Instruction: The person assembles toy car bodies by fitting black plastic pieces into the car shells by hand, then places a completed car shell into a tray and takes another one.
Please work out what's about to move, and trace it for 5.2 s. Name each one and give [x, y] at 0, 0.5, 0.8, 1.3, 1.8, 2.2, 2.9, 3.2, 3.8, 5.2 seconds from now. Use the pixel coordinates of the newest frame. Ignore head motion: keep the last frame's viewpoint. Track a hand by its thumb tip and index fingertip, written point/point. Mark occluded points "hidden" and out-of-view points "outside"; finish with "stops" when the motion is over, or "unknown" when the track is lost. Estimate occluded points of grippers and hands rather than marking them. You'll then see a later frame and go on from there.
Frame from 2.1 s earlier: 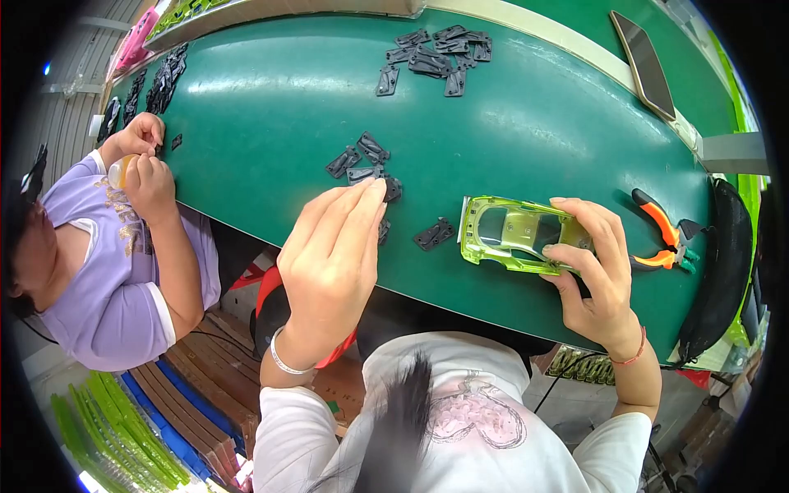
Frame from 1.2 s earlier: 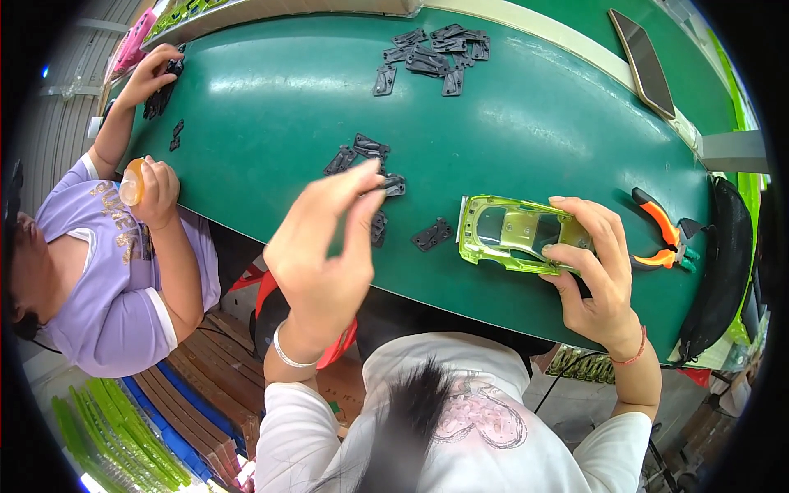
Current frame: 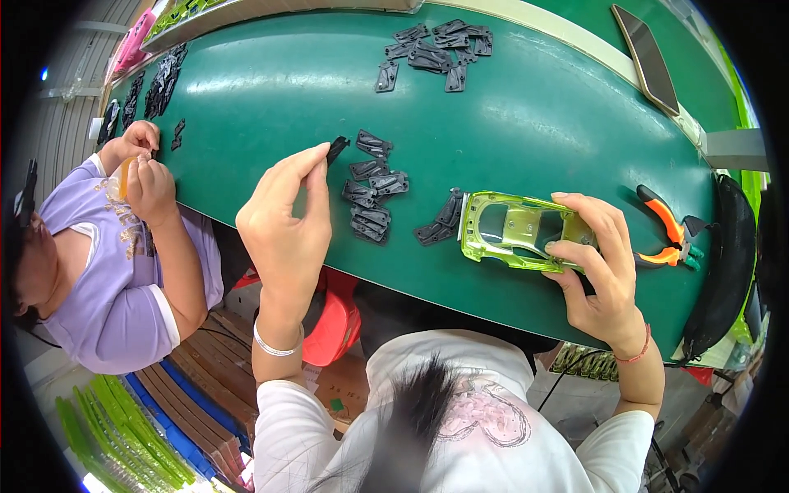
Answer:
green toy car shell: [526, 232] [525, 231] [526, 234] [564, 220] [519, 255] [499, 270] [481, 320] [484, 318] [483, 309] [503, 248]
small pile of black plastic pieces: [372, 186] [372, 186] [399, 177] [505, 135] [493, 128] [493, 128] [498, 80] [490, 66] stops
black plastic piece: [387, 76] [387, 76] [387, 76] [387, 76] [388, 78] [382, 75] [396, 106] [396, 106] [396, 106] [374, 68]
left hand: [317, 166]/[321, 149] [373, 206]/[337, 145] [438, 224]/[380, 128] [506, 174]/[506, 96] [389, 94]/[393, 64] [372, 91]/[373, 75] [538, 155]/[552, 147] [539, 191]/[541, 188] [469, 198]/[464, 211] [384, 80]/[368, 65]
right hand: [561, 267]/[560, 249] [558, 267]/[561, 249] [561, 266]/[562, 248] [588, 262]/[602, 237] [556, 289]/[556, 263] [539, 297]/[533, 269] [524, 334]/[514, 312] [529, 332]/[515, 310] [529, 324]/[515, 299] [529, 295]/[548, 246]

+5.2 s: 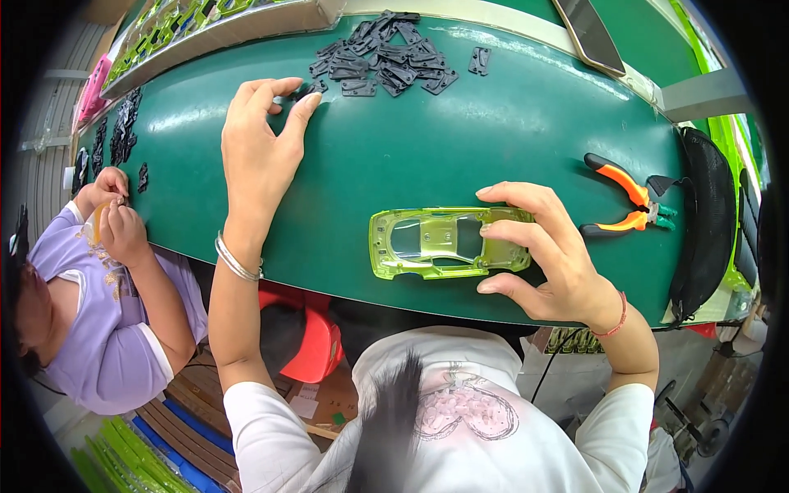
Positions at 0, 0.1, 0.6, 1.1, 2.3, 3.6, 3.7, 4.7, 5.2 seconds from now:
green toy car shell: [446, 243] [447, 244] [455, 247] [455, 255] [459, 215] [448, 201] [444, 199] [435, 221] [471, 225]
black plastic piece: [300, 91] [305, 92] [314, 96] [315, 72] hidden hidden hidden hidden hidden
left hand: [313, 100]/[298, 88] [315, 101]/[299, 89] [315, 104]/[305, 97] [312, 89]/[306, 74] [343, 75]/[332, 98] [456, 296]/[448, 277] [467, 275]/[457, 254] [527, 293]/[525, 286] [344, 323]/[329, 331]
right hand: [484, 285]/[490, 234] [482, 289]/[490, 233] [500, 277]/[489, 242] [503, 279]/[487, 243] [496, 248]/[487, 216] [487, 236]/[484, 208] [483, 236]/[480, 209] [476, 260]/[466, 231] [503, 259]/[488, 234]

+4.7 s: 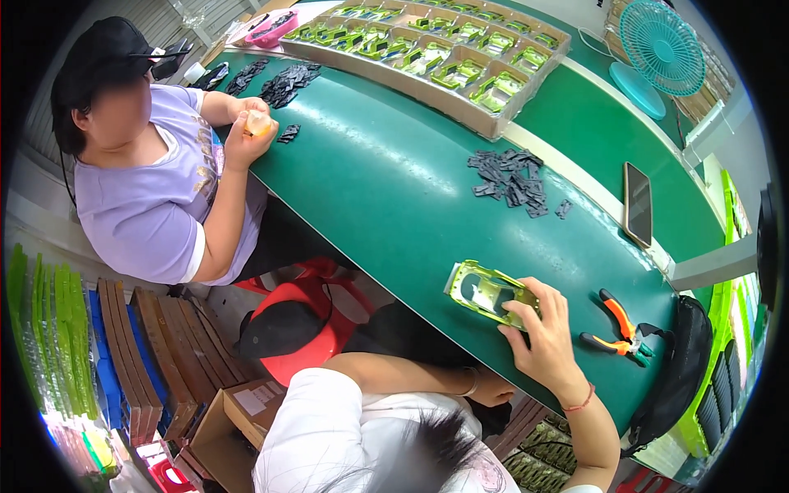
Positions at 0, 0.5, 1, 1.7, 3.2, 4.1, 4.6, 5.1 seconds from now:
green toy car shell: [493, 295] [510, 310] [532, 323] [534, 323] [486, 309] [477, 316] stops
black plastic piece: hidden hidden hidden [286, 134] hidden [486, 331] stops
left hand: [512, 399]/[512, 393] [407, 326]/[391, 327] [403, 232]/[365, 234] [332, 161]/[302, 140] [465, 321]/[486, 311] [446, 344]/[475, 321] [441, 350]/[474, 328] [445, 337]/[472, 318]
right hand: [505, 333]/[511, 308] [521, 343]/[521, 318] [544, 335]/[546, 314] [545, 338]/[548, 315] [509, 339]/[519, 323] [504, 342]/[511, 330] stops

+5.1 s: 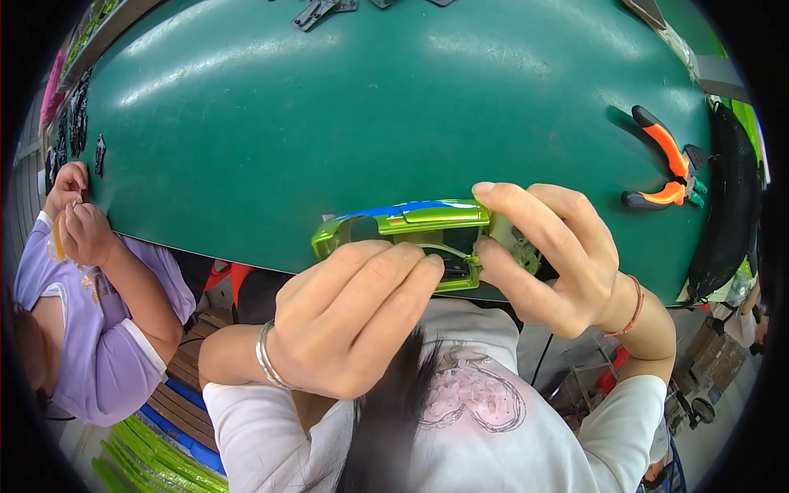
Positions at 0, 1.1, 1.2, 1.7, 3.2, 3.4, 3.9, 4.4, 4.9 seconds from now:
green toy car shell: [425, 234] [430, 233] [429, 233] [433, 234] [425, 238] [427, 241] [427, 239] [440, 233] [447, 232]
left hand: [397, 296]/[420, 256] [389, 291]/[413, 260] [390, 291]/[414, 259] [399, 304]/[428, 259] [398, 308]/[422, 270] [393, 306]/[420, 269] [403, 312]/[424, 273] [413, 302]/[432, 264] [435, 293]/[444, 261]
right hand: [496, 252]/[501, 243] [504, 253]/[514, 238] [504, 253]/[514, 239] [499, 258]/[508, 238] [497, 255]/[499, 246] [500, 259]/[501, 249] [499, 260]/[498, 246] [492, 275]/[483, 256] [498, 274]/[486, 255]

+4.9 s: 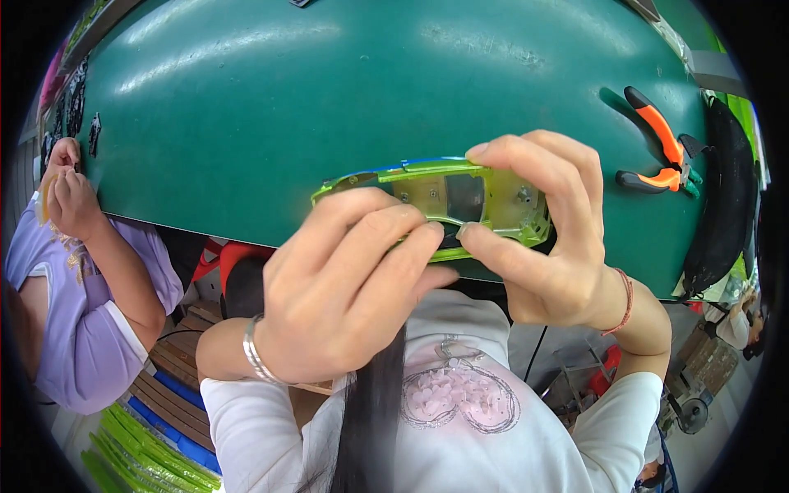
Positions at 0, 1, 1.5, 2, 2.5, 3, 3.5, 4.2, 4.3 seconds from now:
green toy car shell: [434, 203] [454, 169] [443, 264] [446, 271] [471, 243] [465, 230] [448, 186] hidden hidden
left hand: [420, 270]/[430, 231] [436, 233]/[439, 210] [438, 135]/[465, 163] [423, 178]/[442, 173] [387, 290]/[408, 293] [401, 290]/[408, 281] [404, 254]/[410, 245] unknown
right hand: [488, 251]/[475, 226] [476, 246]/[477, 218] [509, 218]/[478, 266] [503, 233]/[472, 272] [502, 302]/[507, 281] [479, 294]/[469, 273] [479, 245]/[462, 228] [393, 168]/[352, 136] [398, 164]/[360, 130]

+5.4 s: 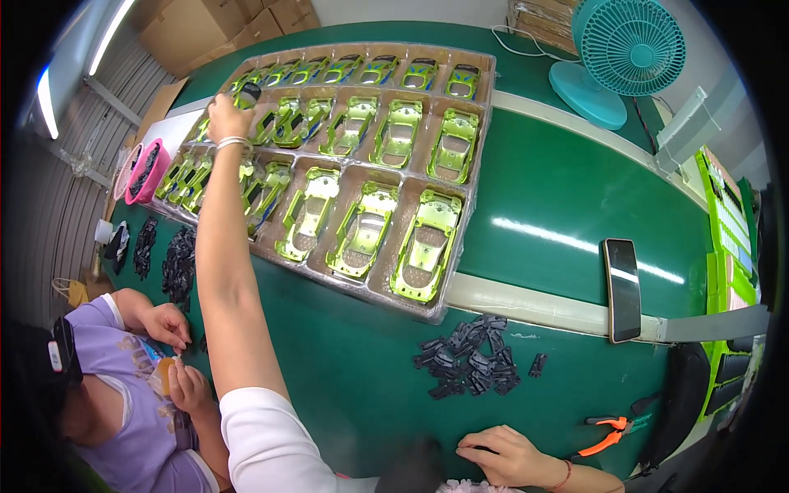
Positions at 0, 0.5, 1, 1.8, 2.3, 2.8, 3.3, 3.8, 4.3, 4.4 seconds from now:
green toy car shell: [247, 95] [471, 405] [485, 458] [481, 469] [477, 473] [483, 474] stops
left hand: [255, 115]/[233, 105] [430, 421]/[433, 423] [456, 475]/[471, 471] [458, 462]/[472, 465] [458, 468]/[458, 472] [463, 468]/[460, 473] [463, 471]/[466, 480] [464, 475]/[464, 479] [466, 465]/[469, 475] [468, 465]/[470, 475]
right hand: [479, 460]/[461, 453] [493, 465]/[510, 425] [488, 466]/[490, 466] [505, 449]/[501, 443] [498, 458]/[492, 454] [498, 460]/[494, 455] [500, 462]/[495, 459] [497, 465]/[495, 464] stops

